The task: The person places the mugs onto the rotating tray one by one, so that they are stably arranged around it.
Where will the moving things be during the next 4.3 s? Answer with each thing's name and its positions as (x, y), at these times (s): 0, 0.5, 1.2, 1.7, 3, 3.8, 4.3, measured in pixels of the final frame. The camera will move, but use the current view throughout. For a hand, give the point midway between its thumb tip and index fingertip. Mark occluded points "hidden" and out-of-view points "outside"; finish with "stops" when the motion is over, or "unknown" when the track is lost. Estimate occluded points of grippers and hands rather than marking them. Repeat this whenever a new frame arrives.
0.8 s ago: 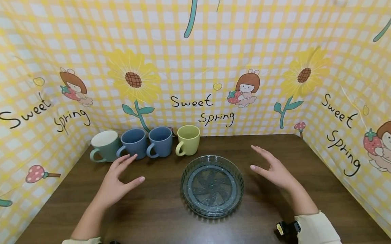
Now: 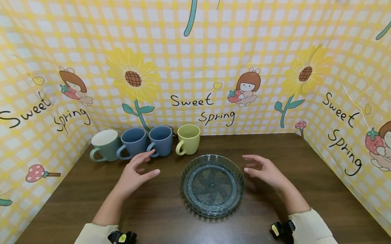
left hand: (151, 160) (161, 155) (169, 150) (171, 148) (175, 149) (173, 150) (172, 150)
right hand: (237, 163) (235, 164) (233, 166) (232, 167) stops

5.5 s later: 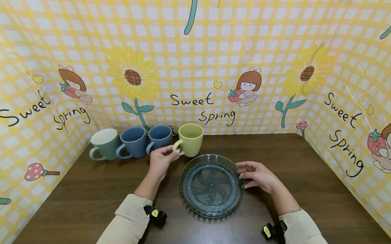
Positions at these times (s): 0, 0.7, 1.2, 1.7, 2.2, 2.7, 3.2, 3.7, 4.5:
yellow-green mug: (191, 140) (193, 138) (197, 136) (203, 140) (209, 143) (214, 147) (219, 150) (223, 155) (224, 156)
left hand: (172, 148) (174, 145) (176, 144) (180, 146) (185, 147) (188, 150) (192, 151) (196, 153) (198, 154)

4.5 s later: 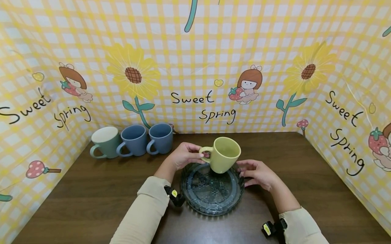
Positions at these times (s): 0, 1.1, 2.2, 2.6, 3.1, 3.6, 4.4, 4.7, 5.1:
left hand: (199, 153) (199, 154) (194, 154) (194, 153) (188, 151) (183, 152) (170, 154) (164, 155) (159, 154)

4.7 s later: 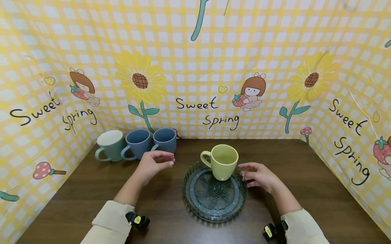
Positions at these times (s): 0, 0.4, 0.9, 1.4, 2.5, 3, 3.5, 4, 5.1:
left hand: (168, 159) (163, 158) (157, 154) (147, 151) (147, 152) (150, 154) (149, 153) (146, 154) (146, 156)
right hand: (233, 169) (233, 171) (234, 173) (236, 176) stops

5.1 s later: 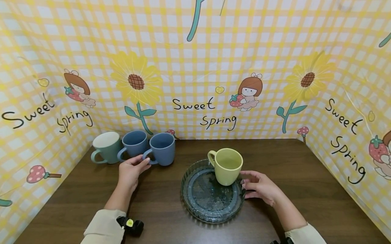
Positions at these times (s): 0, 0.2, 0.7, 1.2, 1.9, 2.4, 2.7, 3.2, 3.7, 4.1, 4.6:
blue mug: (162, 149) (163, 149) (165, 149) (167, 148) (171, 148) (174, 147) (178, 148) (184, 150) (191, 153) (196, 156) (199, 160)
left hand: (143, 157) (145, 156) (145, 157) (146, 156) (149, 156) (152, 155) (154, 155) (160, 156) (166, 159) (171, 162) (175, 167)

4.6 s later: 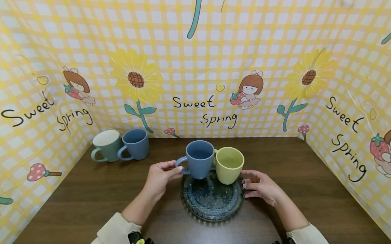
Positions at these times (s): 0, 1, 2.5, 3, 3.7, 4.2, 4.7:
blue mug: (200, 159) (201, 163) (204, 161) (206, 161) (209, 160) stops
left hand: (176, 165) (178, 169) (180, 165) (177, 163) (169, 165) (163, 165) (157, 167)

